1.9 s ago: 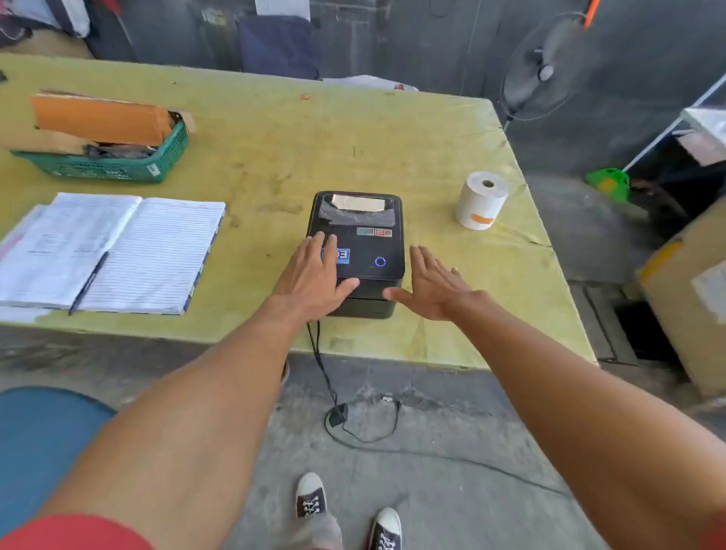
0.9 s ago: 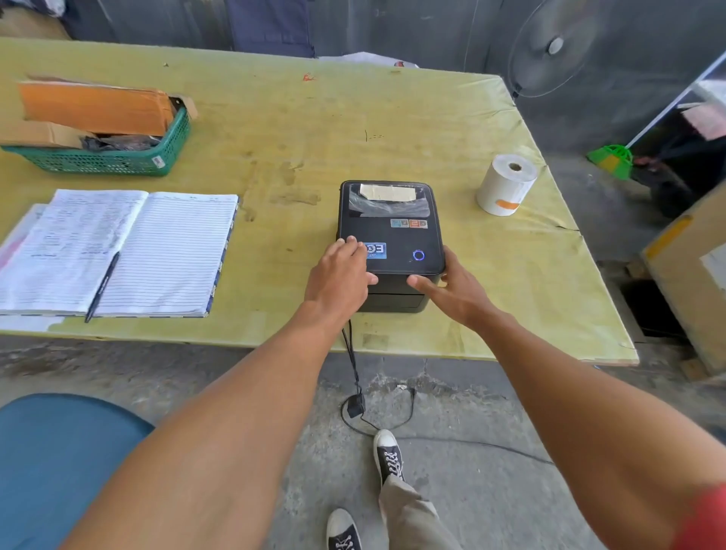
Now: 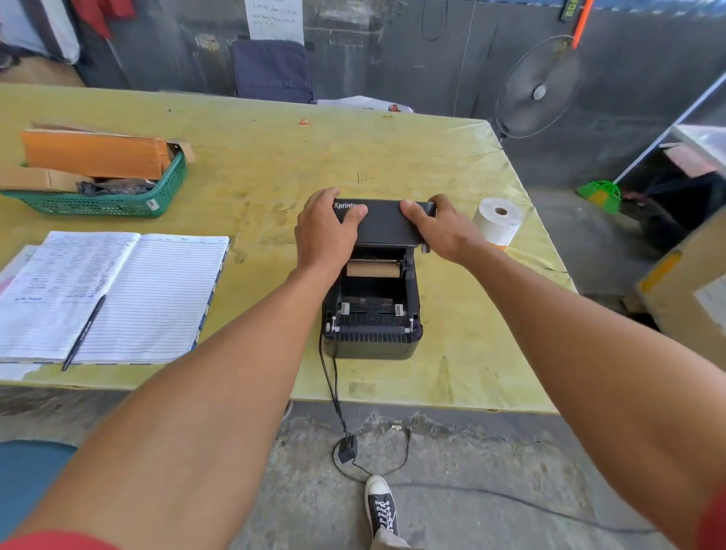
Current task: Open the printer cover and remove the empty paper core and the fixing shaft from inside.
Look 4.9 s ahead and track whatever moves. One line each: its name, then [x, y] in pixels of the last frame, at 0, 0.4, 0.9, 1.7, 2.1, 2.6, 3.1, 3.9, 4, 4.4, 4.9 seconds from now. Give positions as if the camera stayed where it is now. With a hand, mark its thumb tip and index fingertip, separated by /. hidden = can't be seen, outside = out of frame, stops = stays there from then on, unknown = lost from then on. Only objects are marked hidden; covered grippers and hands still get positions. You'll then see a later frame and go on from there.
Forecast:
black printer cover: [381, 225] [377, 188] stops
brown cardboard core: [373, 269] [373, 269] [373, 269] [373, 269] [372, 270] [379, 238] [391, 277] [488, 317] [493, 319] [502, 321] [502, 308]
black fixing shaft: hidden hidden hidden [373, 269] [372, 270] [379, 238] [388, 277] [490, 318] [495, 319] [504, 322] [511, 309]
black plastic end plate: hidden hidden hidden hidden [405, 265] [413, 233] [426, 280] [560, 341] [560, 340] [567, 346] [566, 346]
black plastic end plate: hidden hidden hidden hidden [342, 267] [347, 234] [350, 274] [450, 306] [457, 309] [469, 317] [468, 308]
left hand: [360, 205]/[336, 189] [347, 162]/[331, 167] [345, 144]/[337, 164] [329, 263]/[334, 243] [349, 275]/[346, 258] [352, 240]/[350, 235] [383, 265]/[371, 267] [481, 306]/[464, 306] [487, 310]/[470, 310] [499, 312]/[479, 314] [495, 302]/[479, 302]
right hand: [405, 198]/[425, 215] [405, 152]/[418, 174] [398, 136]/[405, 174] [424, 264]/[426, 259] [394, 279]/[397, 265] [403, 242]/[405, 235] [419, 274]/[411, 281] [542, 336]/[557, 345] [546, 341]/[558, 343] [549, 332]/[569, 331] [539, 307]/[534, 314]

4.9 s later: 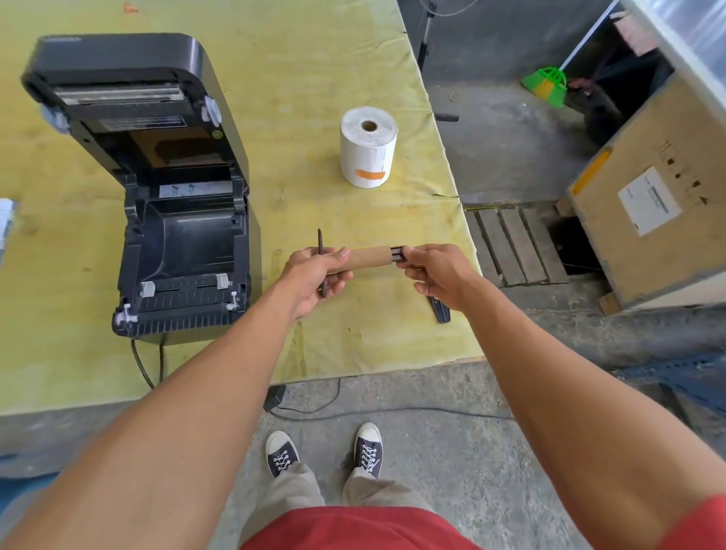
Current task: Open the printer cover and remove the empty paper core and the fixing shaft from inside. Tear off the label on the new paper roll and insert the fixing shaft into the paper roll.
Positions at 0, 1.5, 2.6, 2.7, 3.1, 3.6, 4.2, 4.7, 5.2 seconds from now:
white paper roll: [368, 147] [368, 147] [368, 147] [368, 147] [368, 147] [378, 144] [370, 149] [355, 141] [334, 178]
brown cardboard core: [361, 259] [380, 276] [367, 314] stops
black fixing shaft: [374, 256] [406, 309] stops
black plastic end plate: [321, 262] [310, 277] [320, 321] stops
small orange label: [370, 175] [370, 175] [370, 175] [370, 175] [370, 175] [379, 174] [363, 179] [368, 133] [342, 155]
left hand: [350, 253]/[338, 253] [309, 264]/[326, 274] [316, 311]/[304, 298] [306, 297]/[299, 283] [316, 208]/[309, 192] [378, 155]/[372, 124] [382, 161]/[382, 113] [349, 112]/[327, 128] [311, 152]/[317, 164]
right hand: [405, 252]/[400, 259] [373, 237]/[384, 253] [355, 283]/[380, 268] [362, 272]/[386, 259] [379, 229]/[400, 216] [377, 188]/[401, 168] [371, 173]/[386, 156] [368, 125]/[379, 104] [337, 171]/[349, 136]

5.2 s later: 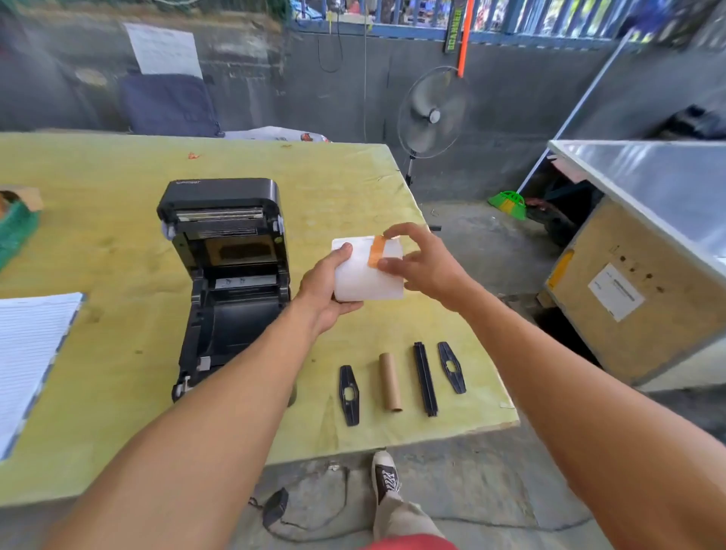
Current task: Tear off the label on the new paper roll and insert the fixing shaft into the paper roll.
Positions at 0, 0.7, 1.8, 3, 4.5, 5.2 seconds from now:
white paper roll: [366, 269] [358, 301] [350, 269] [354, 281] [352, 260] [345, 268]
black fixing shaft: [425, 379] [425, 379] [425, 379] [425, 379] [423, 265] [412, 254]
small orange label: [377, 252] [404, 235] [386, 309] hidden [386, 313] [386, 313]
left hand: [354, 250]/[356, 259] [345, 278]/[332, 287] [340, 260]/[336, 266] [340, 268]/[339, 273] [332, 245]/[337, 253] [323, 249]/[328, 260]
right hand: [376, 262]/[384, 239] [411, 234]/[409, 239] [391, 314]/[390, 320] [372, 263]/[375, 278] [439, 246]/[443, 244] [437, 240]/[452, 241]

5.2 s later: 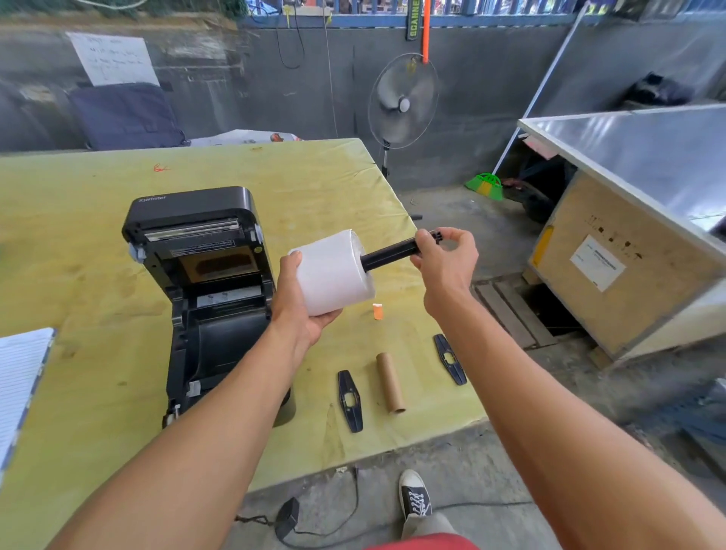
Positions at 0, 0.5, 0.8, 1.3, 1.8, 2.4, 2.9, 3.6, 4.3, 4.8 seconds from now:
white paper roll: [331, 272] [351, 272] [372, 275] [375, 275] [360, 273] [334, 280] [339, 290] [392, 258] [393, 266] [400, 267]
black fixing shaft: [399, 251] [386, 269] [405, 270] [408, 270] [395, 271] [373, 277] [364, 268] [353, 255] [360, 269] [365, 270]
black plastic end plate: [449, 358] [449, 358] [449, 358] [439, 336] [401, 269] [369, 279] [377, 291] [403, 260] [424, 234] [432, 234]
black plastic end plate: [349, 400] [349, 400] [349, 400] [349, 400] [349, 400] [349, 400] [349, 400] [349, 400] [347, 400] [331, 297]
left hand: [306, 255]/[313, 265] [328, 252]/[334, 264] [350, 259]/[354, 270] [359, 260]/[361, 269] [341, 254]/[340, 265] [311, 256]/[315, 267] [315, 268]/[316, 282] [352, 228]/[360, 247] [364, 399]/[332, 381] [331, 292]/[330, 284]
right hand: [423, 234]/[439, 233] [391, 267]/[390, 269] [433, 307]/[439, 309] [428, 337]/[440, 331] [415, 275]/[402, 284] [377, 286]/[374, 279] [353, 259]/[358, 285] [403, 231]/[403, 251] [401, 236]/[401, 257] [408, 236]/[411, 257]

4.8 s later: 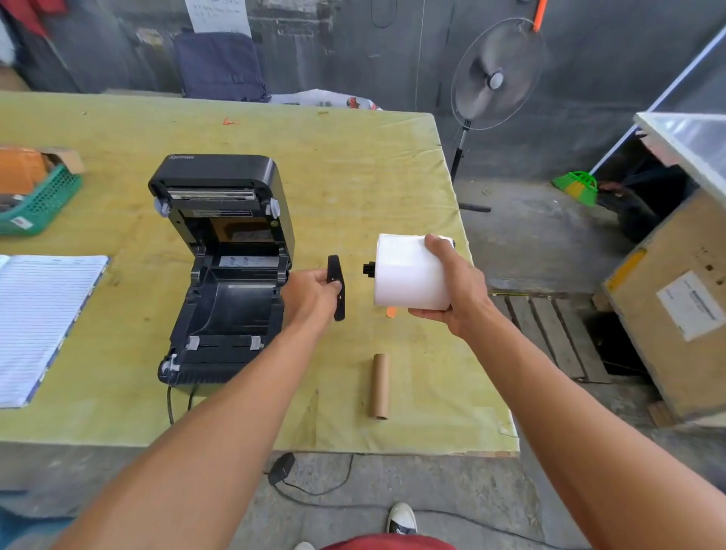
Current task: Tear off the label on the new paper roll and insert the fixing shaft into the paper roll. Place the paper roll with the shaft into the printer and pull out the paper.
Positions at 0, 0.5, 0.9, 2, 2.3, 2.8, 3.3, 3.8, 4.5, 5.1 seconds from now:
white paper roll: [412, 272] [406, 276] [353, 298] [238, 278] [202, 272] [211, 281] [223, 285] [226, 293] stops
black fixing shaft: [370, 269] [361, 271] [343, 270] [289, 270] [249, 270] hidden hidden hidden hidden hidden
black plastic end plate: [453, 244] [425, 258] [400, 272] [284, 270] [247, 268] [254, 280] [265, 284] [269, 289] hidden hidden
black plastic end plate: [336, 287] [365, 271] [316, 277] [196, 275] [164, 270] [186, 279] [199, 283] [204, 289] hidden hidden
left hand: [336, 282]/[338, 273] [352, 271]/[370, 254] [325, 275]/[331, 296] [213, 272]/[220, 263] [176, 264]/[185, 254] [191, 283]/[200, 267] [207, 288]/[207, 270] [210, 297]/[207, 281] [214, 304]/[215, 266] [203, 316]/[204, 295]
right hand: [425, 242]/[430, 263] [420, 245]/[423, 265] [367, 264]/[380, 285] [256, 268]/[286, 262] [204, 267]/[249, 258] [215, 283]/[244, 268] [228, 294]/[238, 278] [223, 294]/[248, 300] [236, 303]/[245, 272] [242, 301]/[243, 299]

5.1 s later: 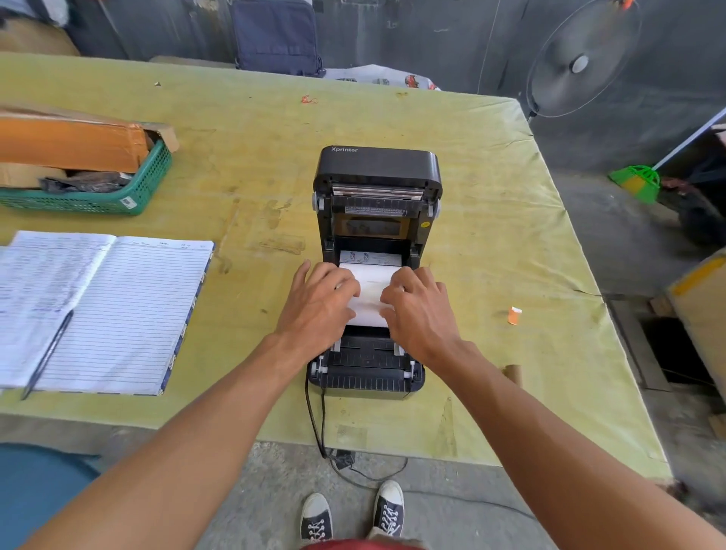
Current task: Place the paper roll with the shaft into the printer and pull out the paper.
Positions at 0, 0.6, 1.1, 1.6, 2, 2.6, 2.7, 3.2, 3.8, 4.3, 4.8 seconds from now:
left hand: [345, 317]/[350, 296] [338, 321]/[343, 322] [337, 334]/[342, 333] [338, 340]/[341, 346] [331, 346]/[339, 350] [335, 358]/[345, 354] [335, 361]/[350, 349] [335, 360]/[356, 324] [338, 352]/[348, 353] [337, 348]/[341, 355] [325, 373]/[333, 383]
right hand: [390, 305]/[388, 302] [399, 345]/[391, 339] [392, 336]/[385, 334] [398, 356]/[390, 354] [398, 356]/[390, 355] [392, 368]/[389, 356] [391, 368]/[383, 342] [396, 375]/[385, 330] [388, 346]/[380, 347] [388, 363]/[390, 364] [395, 386]/[390, 386]

